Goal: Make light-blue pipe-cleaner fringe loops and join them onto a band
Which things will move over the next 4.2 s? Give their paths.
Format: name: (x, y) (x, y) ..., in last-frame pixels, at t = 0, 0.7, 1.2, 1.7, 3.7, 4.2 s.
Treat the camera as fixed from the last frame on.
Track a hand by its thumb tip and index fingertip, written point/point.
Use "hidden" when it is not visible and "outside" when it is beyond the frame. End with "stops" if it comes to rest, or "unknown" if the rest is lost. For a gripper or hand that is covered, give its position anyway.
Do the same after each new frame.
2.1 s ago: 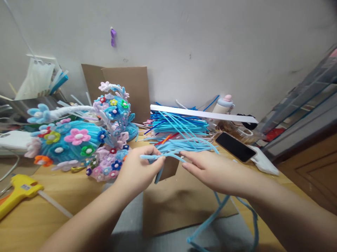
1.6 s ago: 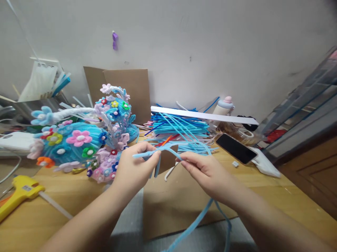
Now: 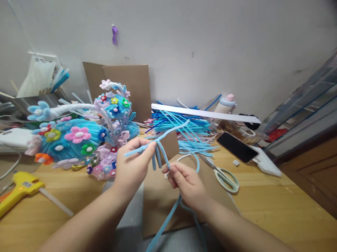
small cardboard template: (168, 147) (170, 146) (191, 211) (187, 226) (179, 193) outside
light-blue pipe-cleaner fringe: (156, 150) (154, 151) (168, 194) (171, 204) (169, 187) (168, 230)
left hand: (156, 144)/(154, 150) (153, 140)/(150, 145) (176, 177)/(173, 179) (180, 194)/(177, 193) (166, 188)/(165, 195) (166, 222)/(163, 231)
right hand: (172, 166)/(165, 173) (164, 169)/(161, 181) unknown

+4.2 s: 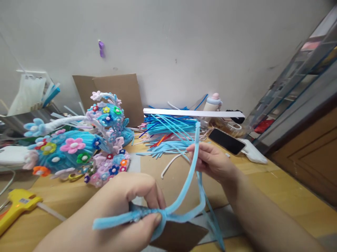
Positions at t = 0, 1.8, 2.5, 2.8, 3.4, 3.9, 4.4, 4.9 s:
small cardboard template: (178, 235) (162, 185) (168, 172) (172, 162) (170, 159) (189, 244) (183, 233) (184, 218)
light-blue pipe-cleaner fringe: (158, 218) (149, 179) (160, 172) (158, 164) (152, 166) (166, 217) (165, 212) (168, 203)
left hand: (155, 211)/(153, 219) (150, 174)/(144, 182) (162, 172)/(161, 176) (156, 157)/(154, 161) (152, 151)/(145, 157) (177, 202)/(173, 200) (174, 197)/(172, 197) (174, 187)/(171, 188)

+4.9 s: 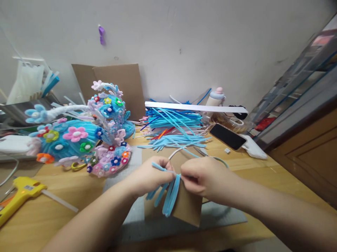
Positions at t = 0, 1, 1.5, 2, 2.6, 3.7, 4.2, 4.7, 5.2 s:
small cardboard template: (185, 205) (171, 148) (172, 149) (197, 217) (186, 214) (166, 143) (178, 167) (186, 191) (183, 204)
light-blue pipe-cleaner fringe: (170, 191) (159, 156) (155, 158) (171, 202) (168, 200) (154, 149) (157, 170) (163, 194) (159, 204)
left hand: (176, 177)/(172, 177) (153, 144)/(151, 149) (154, 141)/(149, 146) (183, 180)/(177, 179) (176, 182)/(174, 183) (153, 146)/(154, 150) (156, 158)/(150, 164) (160, 175)/(154, 183) (158, 173)/(152, 176)
right hand: (184, 178)/(192, 184) (169, 169)/(168, 178) (169, 173)/(166, 183) (181, 197)/(183, 198) (186, 176)/(190, 185) (189, 152)/(181, 158) (193, 146)/(187, 146) (197, 148)/(191, 150) (233, 145)/(227, 142)

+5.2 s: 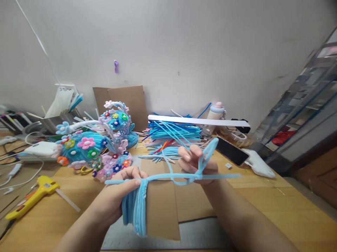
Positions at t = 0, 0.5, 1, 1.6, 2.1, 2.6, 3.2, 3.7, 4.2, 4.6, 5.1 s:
small cardboard template: (160, 209) (153, 208) (155, 194) (148, 191) (150, 176) (152, 153) (165, 157) (164, 154) (166, 163) (175, 229) (166, 229)
light-blue pipe-cleaner fringe: (136, 203) (132, 202) (136, 196) (129, 200) (134, 185) (138, 163) (150, 160) (147, 159) (148, 165) (155, 210) (155, 212)
left hand: (143, 180)/(138, 182) (141, 180)/(135, 184) (135, 184)/(128, 189) (128, 193)/(122, 201) (130, 175)/(127, 180) (131, 155)/(128, 159) (148, 149)/(145, 155) (144, 146)/(142, 151) (150, 148)/(143, 152) (165, 190)/(161, 189) (160, 197)/(163, 198)
right hand: (203, 159)/(200, 157) (229, 206)/(236, 204) (225, 190)/(230, 206) (190, 222)/(183, 214) (211, 231)/(201, 227) (185, 218)/(191, 236) (172, 209)/(162, 178) (167, 177)/(163, 191) (158, 187)/(155, 200) unknown

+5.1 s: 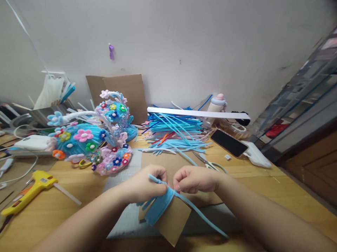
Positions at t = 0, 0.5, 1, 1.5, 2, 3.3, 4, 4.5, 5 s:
small cardboard template: (172, 219) (173, 198) (168, 178) hidden hidden hidden (172, 185) (165, 172) (164, 173)
light-blue pipe-cleaner fringe: (159, 203) (159, 189) (157, 173) (156, 160) (160, 159) (160, 166) (157, 179) (154, 166) (155, 166)
left hand: (165, 189)/(167, 190) (167, 175)/(164, 175) (168, 165)/(165, 167) (160, 161)/(161, 161) (156, 166)/(162, 157) (165, 167)/(164, 171) (165, 166)/(164, 169) (162, 163)/(159, 168) (163, 164)/(163, 168)
right hand: (178, 190)/(179, 194) (173, 179)/(173, 180) (168, 165)/(167, 166) (166, 153)/(167, 163) (166, 156)/(166, 147) (173, 163)/(169, 166) (173, 169)/(170, 163) (170, 160)/(166, 161) (166, 160)/(164, 162)

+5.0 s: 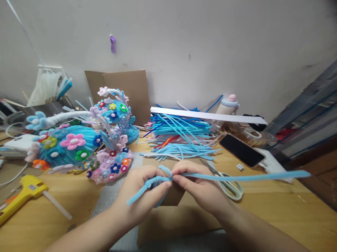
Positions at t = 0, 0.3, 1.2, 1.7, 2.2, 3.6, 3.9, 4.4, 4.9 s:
small cardboard template: (172, 195) (173, 199) (174, 189) (180, 189) (180, 185) (171, 155) stops
light-blue pipe-cleaner fringe: (160, 184) (159, 187) (159, 185) (164, 190) (163, 187) (167, 182) (167, 182) (167, 183) (168, 186)
left hand: (170, 182)/(171, 187) (171, 182)/(168, 188) (167, 169)/(164, 169) (170, 174)/(167, 174) (169, 171)/(166, 171) (163, 166)/(164, 167) (163, 167)/(165, 168) stops
right hand: (174, 177)/(172, 179) (175, 180)/(171, 180) (169, 171)/(168, 173) (174, 176)/(177, 178) (178, 172)/(182, 174) (179, 171)/(183, 163) (178, 170)/(183, 162) (180, 169)/(183, 161) (183, 172)/(186, 170)

